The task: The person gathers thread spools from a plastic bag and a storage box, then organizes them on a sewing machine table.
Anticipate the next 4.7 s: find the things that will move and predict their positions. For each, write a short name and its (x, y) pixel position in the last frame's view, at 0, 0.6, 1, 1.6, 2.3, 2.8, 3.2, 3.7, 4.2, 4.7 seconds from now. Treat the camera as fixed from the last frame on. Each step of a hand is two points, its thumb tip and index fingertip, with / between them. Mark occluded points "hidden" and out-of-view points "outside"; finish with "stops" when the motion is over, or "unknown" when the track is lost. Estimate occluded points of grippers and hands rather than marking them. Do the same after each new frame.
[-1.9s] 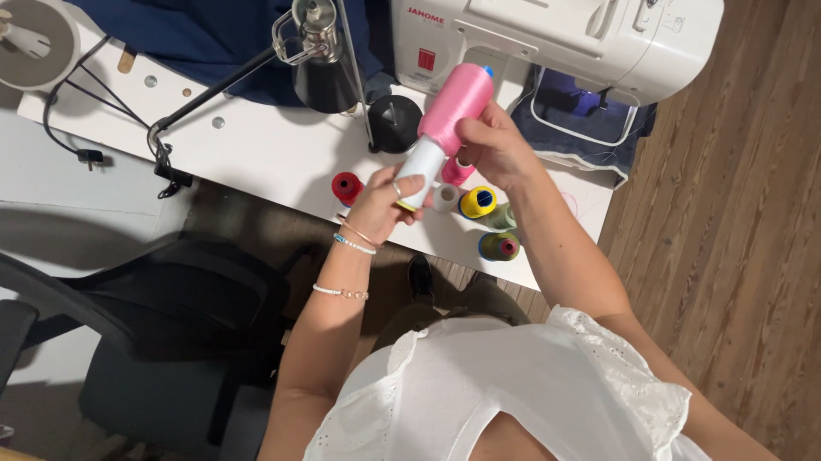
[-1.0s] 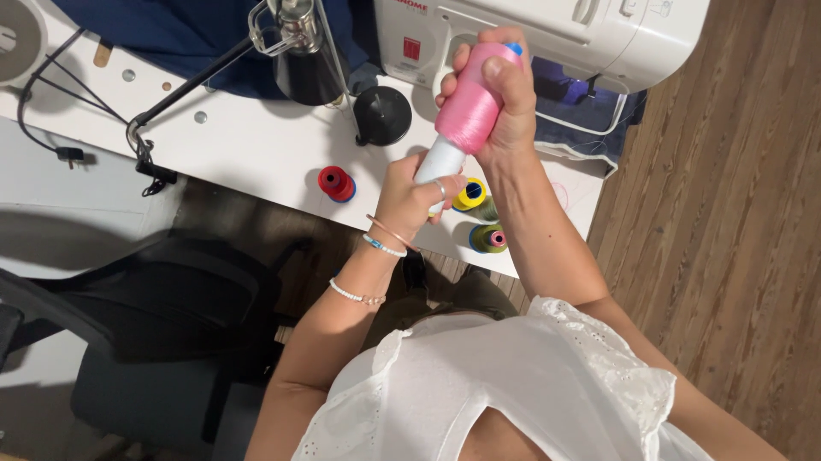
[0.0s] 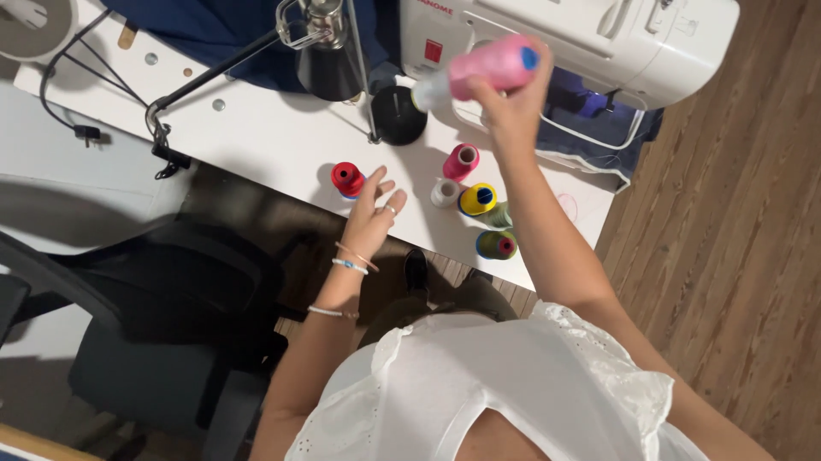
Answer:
light pink thread cone with blue core: (491, 68) (397, 91) (395, 72) (393, 72) (393, 72) (387, 70) stops
white thread spool with yellow base: (432, 91) (408, 105) (395, 112) stops
left hand: (402, 193)/(385, 169) (373, 216)/(372, 192) (381, 122)/(403, 58) (383, 114)/(402, 77) (373, 111)/(398, 80) (378, 113)/(397, 75) (371, 106)/(386, 69) (464, 121)/(456, 125) (432, 94)/(437, 108) (462, 124)/(441, 141)
right hand: (465, 84)/(516, 39) (390, 125)/(401, 71) (458, 105)/(445, 80) (407, 131)/(403, 73) (432, 108)/(422, 106) (424, 120)/(420, 115) (457, 112)/(454, 113) (485, 121)/(494, 136) (525, 115)/(507, 104) (472, 133)/(474, 123)

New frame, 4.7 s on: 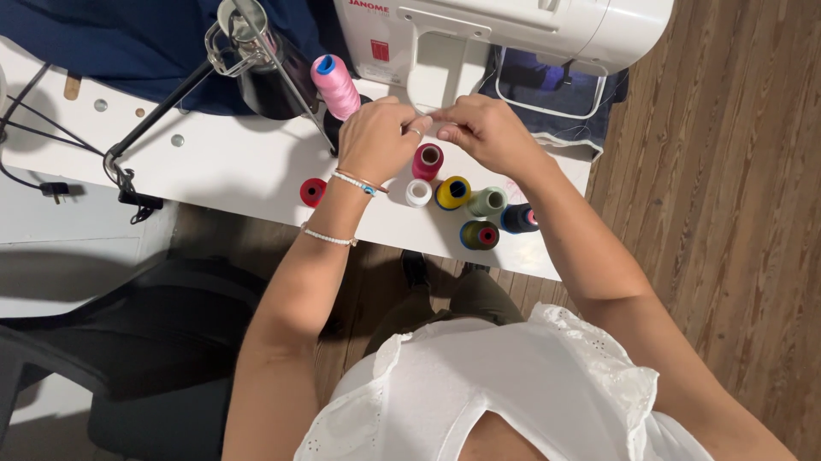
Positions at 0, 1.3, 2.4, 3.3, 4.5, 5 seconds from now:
left hand: (422, 123)/(404, 144) (336, 69)/(361, 55) (244, 71)/(354, 43) (287, 73)/(300, 77) (301, 67)/(296, 34) (304, 26)/outside
right hand: (434, 130)/(435, 120) (546, 157)/(550, 104) (351, 45)/(338, 29) (501, 80)/(510, 82) (279, 1)/(256, 7) (312, 18)/outside

